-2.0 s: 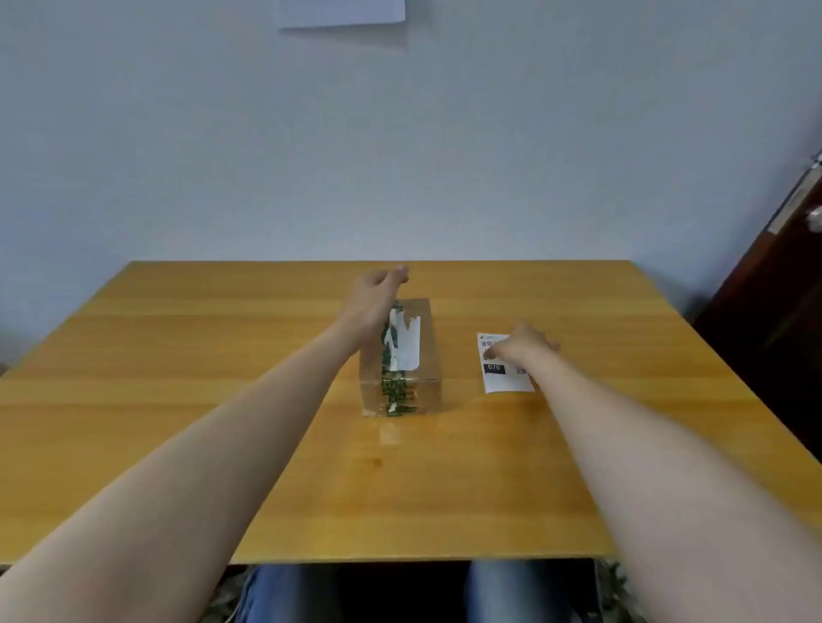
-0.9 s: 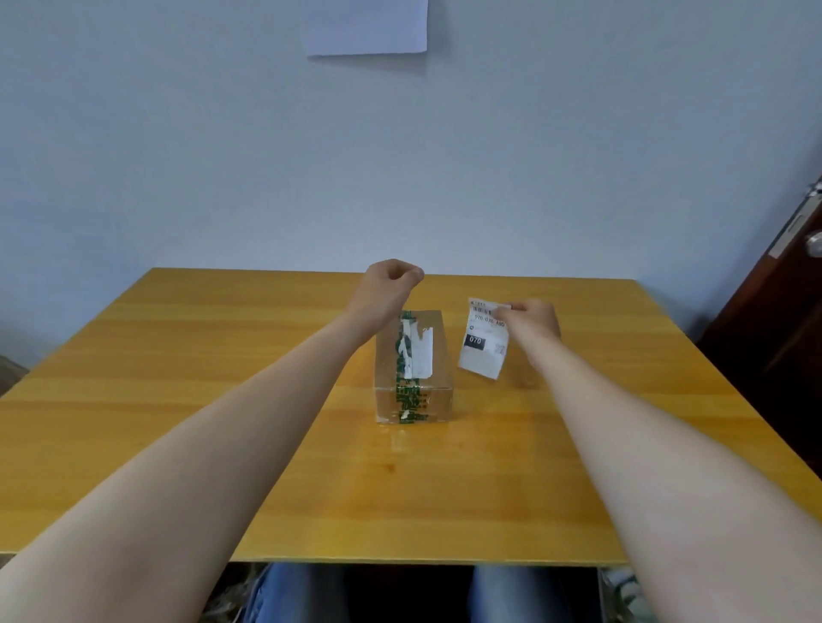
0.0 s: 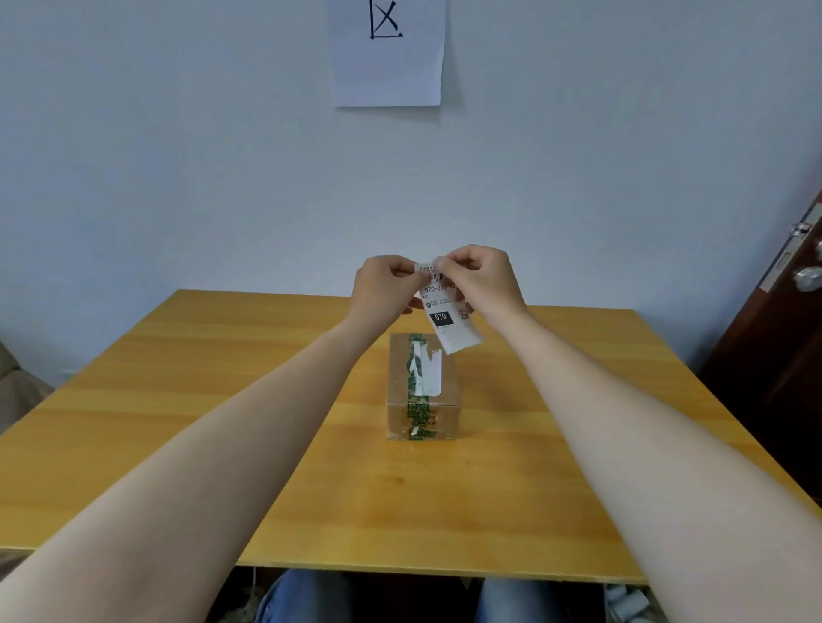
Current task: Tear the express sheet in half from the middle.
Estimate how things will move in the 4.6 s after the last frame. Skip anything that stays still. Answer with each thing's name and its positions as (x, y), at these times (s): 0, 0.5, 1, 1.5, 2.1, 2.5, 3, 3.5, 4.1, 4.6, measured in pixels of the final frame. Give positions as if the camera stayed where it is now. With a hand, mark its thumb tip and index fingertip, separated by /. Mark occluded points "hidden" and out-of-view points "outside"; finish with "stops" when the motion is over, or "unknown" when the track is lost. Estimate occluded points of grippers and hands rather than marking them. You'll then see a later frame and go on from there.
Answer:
white printed shipping label: (444, 307) (450, 309) (454, 307) (454, 307) (438, 298) (447, 287) (457, 287) (469, 281) (478, 274) (479, 263)
translucent white backing paper: hidden hidden hidden hidden (429, 293) (434, 281) (436, 277) (445, 265) (447, 262) (440, 258)
left hand: (426, 272)/(423, 281) (439, 274)/(436, 274) (435, 271)/(440, 273) (429, 269)/(437, 276) (420, 267)/(429, 276) (416, 264)/(424, 274) (412, 262)/(422, 272) (416, 261)/(427, 269) (417, 263)/(425, 270) (406, 266)/(414, 272)
right hand: (441, 262)/(443, 269) (434, 264)/(438, 271) (444, 267)/(439, 272) (445, 268)/(439, 277) (450, 270)/(442, 279) (461, 265)/(453, 274) (471, 261)/(462, 271) (485, 260)/(476, 269) (503, 262)/(494, 270) (510, 266)/(500, 271)

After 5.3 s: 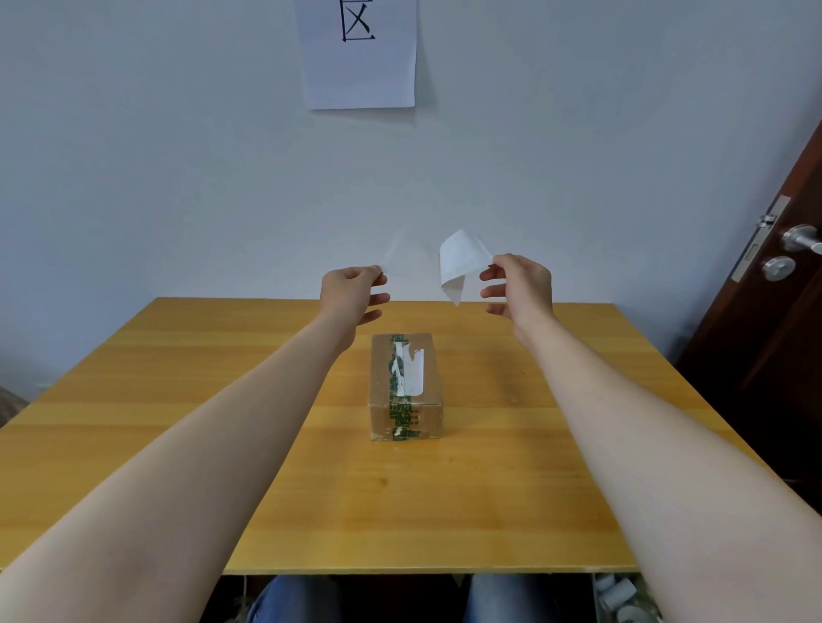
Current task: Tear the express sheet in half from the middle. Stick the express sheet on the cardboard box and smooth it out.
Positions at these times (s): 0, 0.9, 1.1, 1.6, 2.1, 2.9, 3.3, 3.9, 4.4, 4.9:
white printed shipping label: (461, 259) (462, 251) (467, 250) (498, 245) (494, 257) (434, 281) (420, 301) (402, 321) (411, 365) (413, 330)
translucent white backing paper: (410, 261) (391, 257) (392, 259) (385, 282) (332, 326) (308, 363) stops
left hand: (373, 269)/(380, 274) (348, 269)/(354, 270) (347, 269)/(354, 270) (343, 271)/(350, 273) (299, 284)/(313, 283) (446, 312)/(422, 284) (402, 293)/(404, 295) (386, 288)/(387, 312) (393, 315)/(392, 315) (415, 342)/(405, 318)
right hand: (498, 266)/(488, 268) (506, 263)/(497, 266) (509, 262)/(502, 264) (521, 261)/(513, 262) (515, 271)/(508, 272) (456, 281)/(444, 293) (445, 280)/(419, 299) (426, 352)/(438, 355) (426, 366)/(438, 368) (419, 336)/(426, 346)

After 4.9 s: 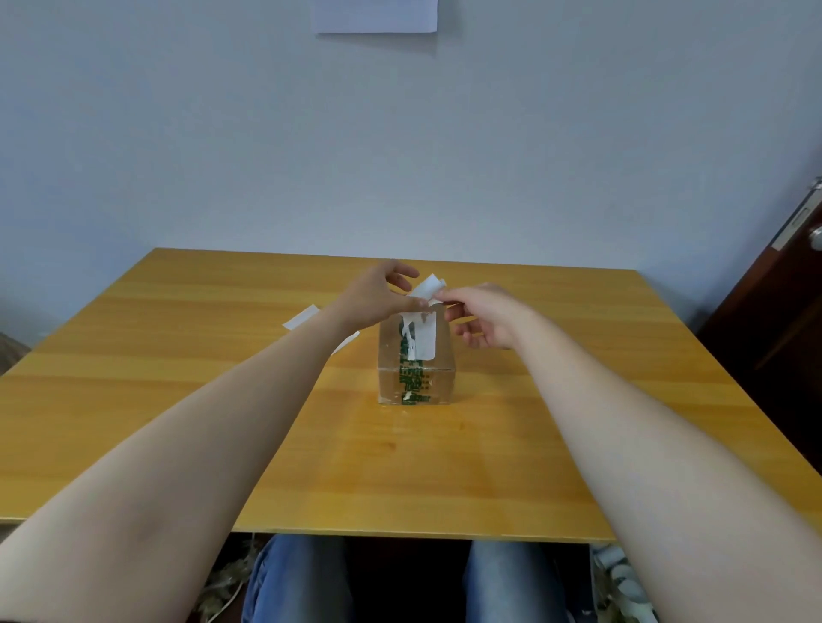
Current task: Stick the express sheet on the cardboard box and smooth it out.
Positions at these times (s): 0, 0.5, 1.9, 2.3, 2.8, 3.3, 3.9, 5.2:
white printed shipping label: (426, 290) (421, 292) (417, 308) (415, 312) (420, 316) (420, 318) (419, 320) (436, 348)
cardboard box with green tape: (416, 353) (416, 353) (416, 353) (416, 353) (416, 353) (416, 353) (416, 353) (438, 377)
left hand: (429, 304)/(418, 277) (402, 269)/(401, 273) (403, 275)/(406, 278) (400, 283)/(399, 287) (402, 289)/(400, 294) (401, 294)/(399, 299) (403, 296)/(402, 299) (434, 351)/(407, 310)
right hand: (433, 298)/(440, 308) (437, 303)/(444, 312) (432, 344)/(442, 346) (430, 343)/(444, 344) (435, 348)/(449, 349) (435, 351)/(448, 350) (433, 350)/(446, 352) (431, 358)/(447, 318)

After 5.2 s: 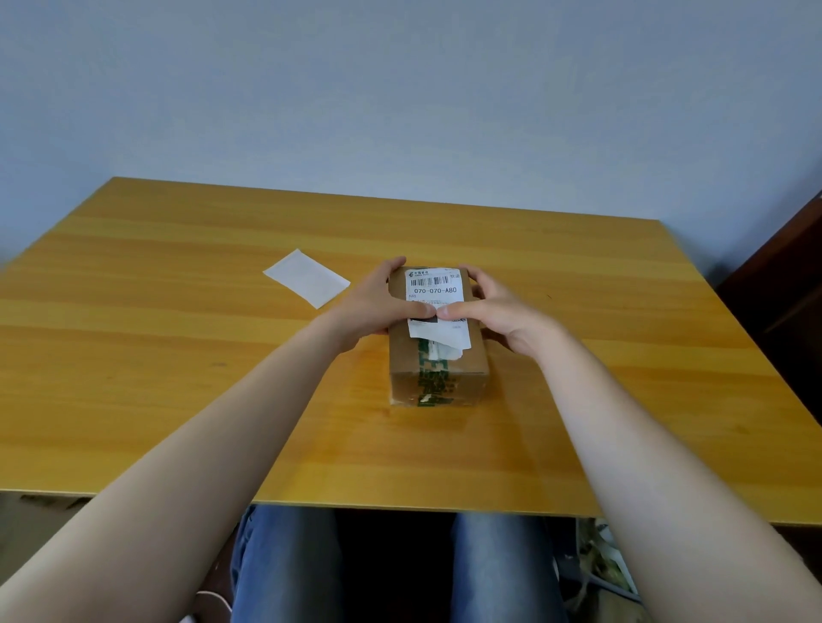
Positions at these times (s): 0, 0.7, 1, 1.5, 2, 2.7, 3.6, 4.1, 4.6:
white printed shipping label: (437, 304) (436, 279) (435, 258) (436, 256) (436, 260) (437, 271) (441, 255) (444, 269) (445, 276)
cardboard box with green tape: (438, 338) (437, 307) (434, 281) (435, 275) (436, 279) (435, 289) (443, 275) (445, 288) (448, 295)
left hand: (435, 308)/(405, 259) (435, 277)/(405, 232) (432, 254)/(408, 214) (434, 245)/(415, 214) (433, 239)/(417, 217) (431, 232)/(416, 227) (434, 259)/(417, 216) (436, 244)/(426, 230) (431, 234)/(423, 234)
right hand: (432, 317)/(450, 269) (434, 288)/(446, 251) (434, 259)/(444, 234) (434, 250)/(444, 230) (433, 238)/(448, 232) (433, 228)/(446, 239) (436, 258)/(438, 216) (438, 243)/(444, 228) (443, 229)/(450, 234)

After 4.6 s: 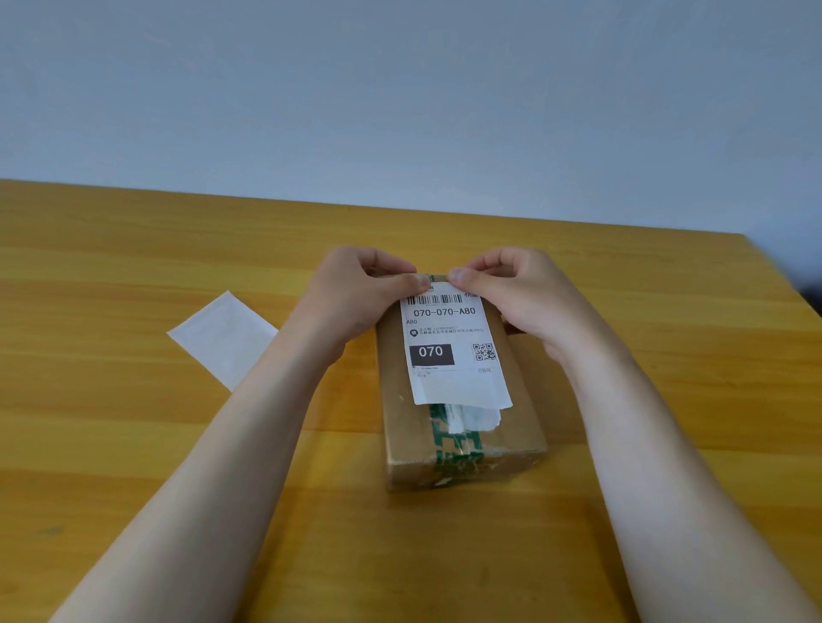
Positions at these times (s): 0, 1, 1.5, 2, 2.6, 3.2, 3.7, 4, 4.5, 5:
white printed shipping label: (452, 343) (440, 343) (441, 343) (436, 356) (428, 331) (424, 367) (427, 383) (421, 388) (428, 299) (422, 299)
cardboard box with green tape: (456, 382) (443, 383) (444, 384) (440, 396) (434, 369) (430, 403) (433, 422) (428, 423) (417, 337) (416, 339)
left hand: (429, 277)/(416, 276) (447, 323)/(424, 281) (448, 313)/(422, 284) (439, 282)/(418, 296) (443, 290)/(410, 280) (431, 297)/(390, 302) (427, 277)/(398, 315) (448, 298)/(386, 310) (444, 288)/(404, 226) (434, 294)/(388, 221)
right hand: (448, 268)/(459, 273) (430, 342)/(435, 283) (432, 280)/(442, 278) (437, 269)/(446, 290) (409, 343)/(423, 264) (406, 318)/(425, 292) (419, 295)/(433, 303) (418, 300)/(424, 300) (440, 280)/(452, 242) (419, 316)/(448, 237)

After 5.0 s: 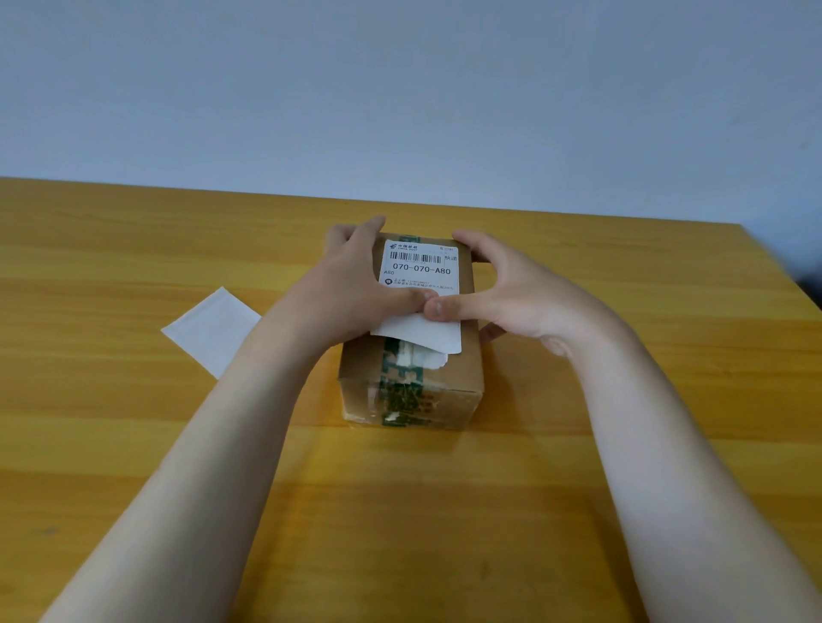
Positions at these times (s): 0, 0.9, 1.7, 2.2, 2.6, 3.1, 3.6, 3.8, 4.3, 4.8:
white printed shipping label: (419, 293) (413, 323) (415, 324) (412, 304) (412, 307) (412, 314) (411, 315) (413, 315) (414, 315) (409, 303)
cardboard box with green tape: (414, 333) (418, 361) (421, 361) (419, 342) (422, 345) (420, 352) (421, 353) (422, 354) (422, 353) (412, 342)
left hand: (431, 287)/(383, 215) (415, 267)/(362, 268) (427, 259)/(389, 265) (420, 271)/(381, 235) (417, 270)/(385, 246) (402, 260)/(371, 255) (402, 261)/(366, 256) (402, 262)/(366, 257) (401, 253)/(367, 256) (388, 254)/(342, 261)
right hand: (416, 310)/(444, 230) (422, 269)/(428, 236) (422, 262)/(429, 253) (406, 266)/(416, 259) (396, 282)/(405, 277) (407, 264)/(411, 298) (395, 302)/(426, 303) (415, 287)/(423, 296) (420, 271)/(415, 296) (419, 275)/(443, 243)

